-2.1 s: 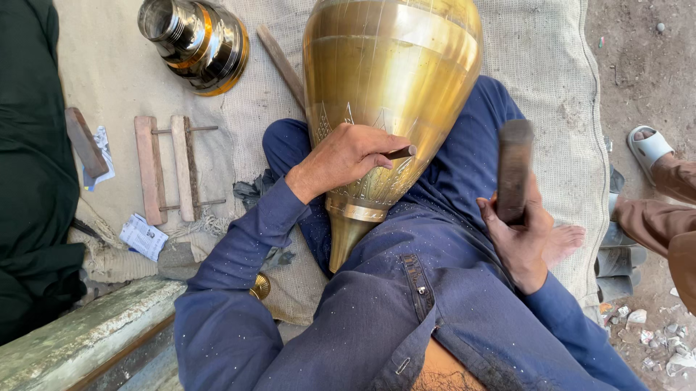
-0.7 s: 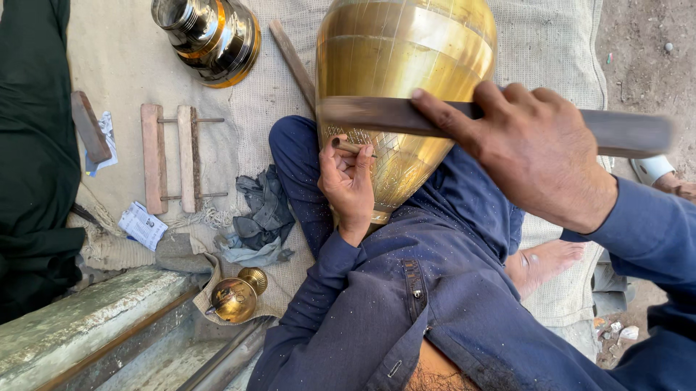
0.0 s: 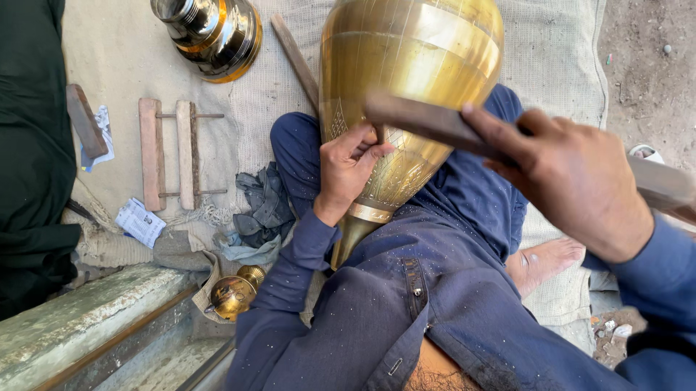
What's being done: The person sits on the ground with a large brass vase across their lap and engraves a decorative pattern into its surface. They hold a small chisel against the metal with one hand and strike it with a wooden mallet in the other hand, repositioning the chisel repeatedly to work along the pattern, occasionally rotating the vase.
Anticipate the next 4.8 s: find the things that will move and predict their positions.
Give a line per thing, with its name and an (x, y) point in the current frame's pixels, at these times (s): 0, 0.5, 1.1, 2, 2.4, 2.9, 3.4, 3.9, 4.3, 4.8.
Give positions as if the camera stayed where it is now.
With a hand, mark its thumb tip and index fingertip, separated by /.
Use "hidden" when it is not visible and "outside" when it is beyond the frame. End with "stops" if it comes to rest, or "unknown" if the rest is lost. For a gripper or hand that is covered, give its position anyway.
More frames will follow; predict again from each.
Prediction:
wooden mallet bar: (522, 150) (505, 175) (506, 164) (480, 116) (517, 119) (492, 169) (521, 167) (511, 136) (487, 90) (508, 100)
small metal chisel: (380, 136) (406, 149) (401, 141) (354, 136) (368, 129) (404, 132) (405, 140) (373, 120) (350, 125) (367, 117)
left hand: (391, 145)/(384, 128) (402, 156)/(427, 131) (398, 156)/(412, 127) (370, 137)/(335, 115) (381, 135)/(371, 123) (402, 150)/(415, 114) (401, 151)/(424, 126) (383, 130)/(375, 103) (369, 127)/(345, 111) (380, 124)/(361, 99)
right hand: (489, 171)/(473, 114) (483, 189)/(528, 147) (477, 181)/(513, 123) (449, 122)/(393, 86) (482, 121)/(430, 82) (484, 192)/(502, 138) (490, 183)/(539, 143) (481, 154)/(481, 99) (449, 100)/(403, 61) (464, 115)/(422, 66)

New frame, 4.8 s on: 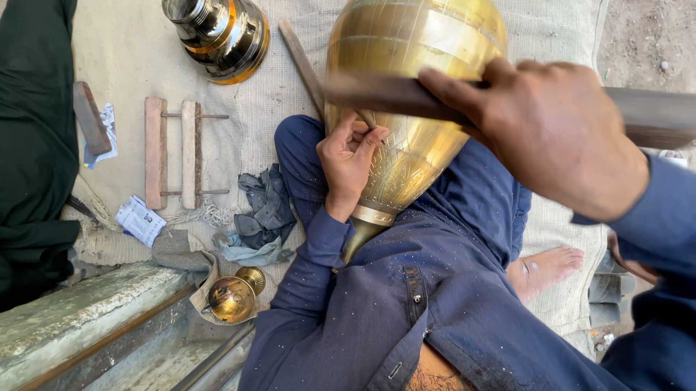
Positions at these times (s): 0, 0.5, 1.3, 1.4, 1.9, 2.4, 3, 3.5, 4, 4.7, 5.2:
wooden mallet bar: (511, 105) (510, 161) (520, 132) (518, 136) (509, 121) (509, 145) (498, 177) (519, 192) (516, 177) (500, 128) (522, 164)
small metal chisel: (371, 122) (406, 125) (394, 120) (389, 118) (370, 152) (370, 157) (410, 150) (418, 160) (398, 142) (368, 146) (401, 137)
left hand: (383, 129)/(366, 103) (404, 143)/(418, 108) (395, 139)/(400, 106) (393, 136)/(391, 101) (385, 157)/(361, 134) (382, 155)/(362, 137) (412, 165)/(426, 129) (408, 165)/(437, 150) (401, 158)/(402, 125) (381, 146)/(361, 129) (404, 152)/(410, 115)
right hand: (468, 120)/(427, 70) (496, 177)/(508, 126) (488, 151)/(520, 88) (493, 148)/(492, 99) (479, 133)/(457, 80) (479, 153)/(430, 114) (487, 200)/(503, 148) (489, 204)/(530, 173) (501, 194)/(507, 143) (468, 140)/(419, 101) (499, 187)/(503, 130)

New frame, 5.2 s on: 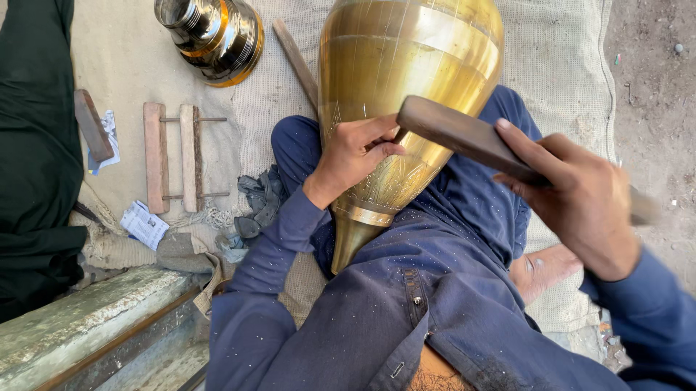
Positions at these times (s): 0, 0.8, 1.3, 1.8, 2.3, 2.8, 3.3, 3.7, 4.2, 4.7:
wooden mallet bar: (522, 161) (514, 170) (520, 144) (464, 102) (527, 128) (501, 170) (520, 157) (527, 129) (514, 100) (514, 109)
small metal chisel: (398, 136) (412, 143) (374, 130) (355, 131) (388, 126) (416, 137) (412, 130) (368, 114) (361, 122) (385, 108)
left hand: (402, 151)/(406, 113) (406, 154)/(431, 123) (386, 141)/(376, 114) (377, 134)/(350, 115) (398, 136)/(385, 125) (406, 146)/(434, 122) (407, 144)/(425, 114) (383, 122)/(366, 93) (379, 124)/(350, 104) (396, 126)/(383, 87)
right hand: (499, 184)/(501, 126) (490, 190)/(533, 143) (489, 159)/(478, 106) (449, 126)/(415, 67) (496, 157)/(487, 96) (483, 189)/(523, 151) (493, 176)/(534, 127) (496, 141)/(487, 88) (485, 107)/(415, 72) (493, 139)/(484, 70)

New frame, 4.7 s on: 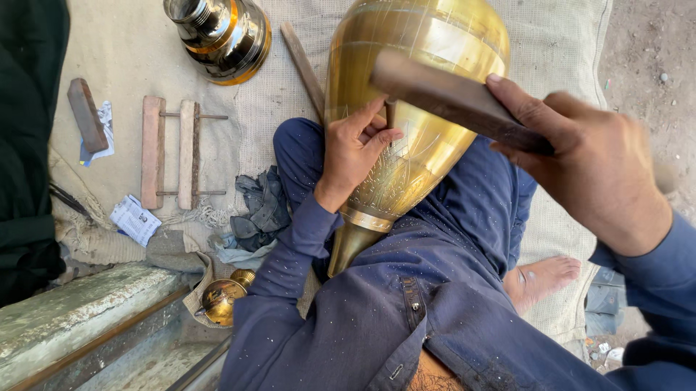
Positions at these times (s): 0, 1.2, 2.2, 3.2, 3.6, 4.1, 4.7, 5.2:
wooden mallet bar: (520, 123) (525, 150) (511, 158) (535, 198) (513, 191) (516, 170) (479, 133) (537, 166)
small metal chisel: (389, 115) (411, 124) (367, 165) (424, 156) (424, 155) (394, 143) (362, 145) (387, 140)
left hand: (398, 134)/(388, 95) (406, 142)/(421, 109) (384, 159)/(363, 153) (415, 167)/(443, 142) (416, 168)/(442, 140) (403, 155)/(396, 128) (381, 149)/(355, 130) (396, 148)/(385, 121)
right hand: (497, 151)/(492, 83) (488, 169)/(523, 117) (477, 161)/(438, 121) (493, 214)/(544, 176) (486, 217)/(530, 173) (494, 192)/(502, 130) (463, 163)/(444, 99) (500, 183)/(483, 127)

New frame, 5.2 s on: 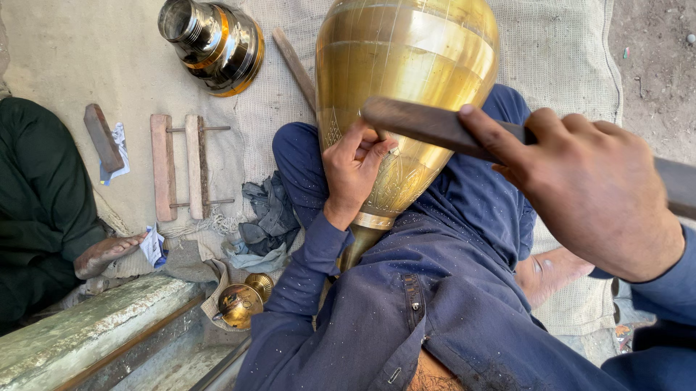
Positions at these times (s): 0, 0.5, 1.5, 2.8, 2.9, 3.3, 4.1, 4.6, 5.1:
wooden mallet bar: (533, 150) (510, 179) (523, 140) (531, 168) (526, 164) (512, 175) (538, 136) (508, 99) (526, 107)
small metal chisel: (382, 136) (416, 136) (371, 120) (411, 123) (414, 127) (422, 137) (366, 112) (358, 124) (386, 109)
left hand: (391, 143)/(379, 118) (409, 151)/(431, 118) (384, 129)/(367, 101) (409, 142)/(420, 104) (411, 142)/(428, 109) (416, 152)/(440, 125) (378, 119)/(360, 91) (379, 125)/(356, 112) (397, 124)/(385, 92)
right hand: (496, 170)/(473, 115) (491, 201)/(521, 146) (502, 156)/(506, 98) (505, 190)/(520, 127) (510, 187)/(535, 132) (489, 196)/(518, 157) (497, 150)/(487, 90) (471, 102)/(418, 67) (497, 133)/(491, 63)

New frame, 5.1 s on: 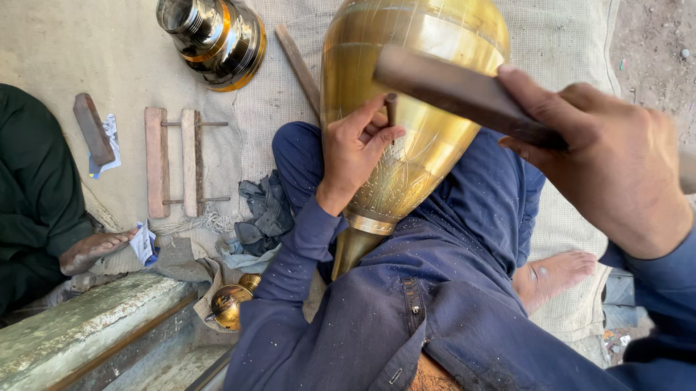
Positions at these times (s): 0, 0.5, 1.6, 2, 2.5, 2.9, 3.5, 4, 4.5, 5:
wooden mallet bar: (538, 121) (539, 162) (525, 157) (498, 147) (545, 176) (529, 183) (515, 193) (526, 152) (505, 141) (542, 180)
small metal chisel: (391, 113) (422, 132) (383, 130) (379, 152) (387, 151) (428, 151) (425, 147) (375, 140) (375, 146) (413, 136)
left hand: (402, 129)/(391, 96) (418, 144)/(442, 115) (396, 139)/(384, 118) (395, 156)/(373, 140) (407, 155)/(399, 141) (425, 167)/(444, 136) (422, 162)/(439, 130) (389, 144)/(367, 122) (394, 145)/(376, 132) (418, 152)/(421, 112)
right hand: (507, 145)/(506, 74) (505, 187)/(563, 137) (496, 174)/(498, 113) (490, 175)/(484, 102) (515, 195)/(500, 140) (504, 207)/(550, 154) (500, 213)/(525, 165) (496, 160)/(492, 105) (477, 171)/(445, 108) (512, 208)/(526, 144)

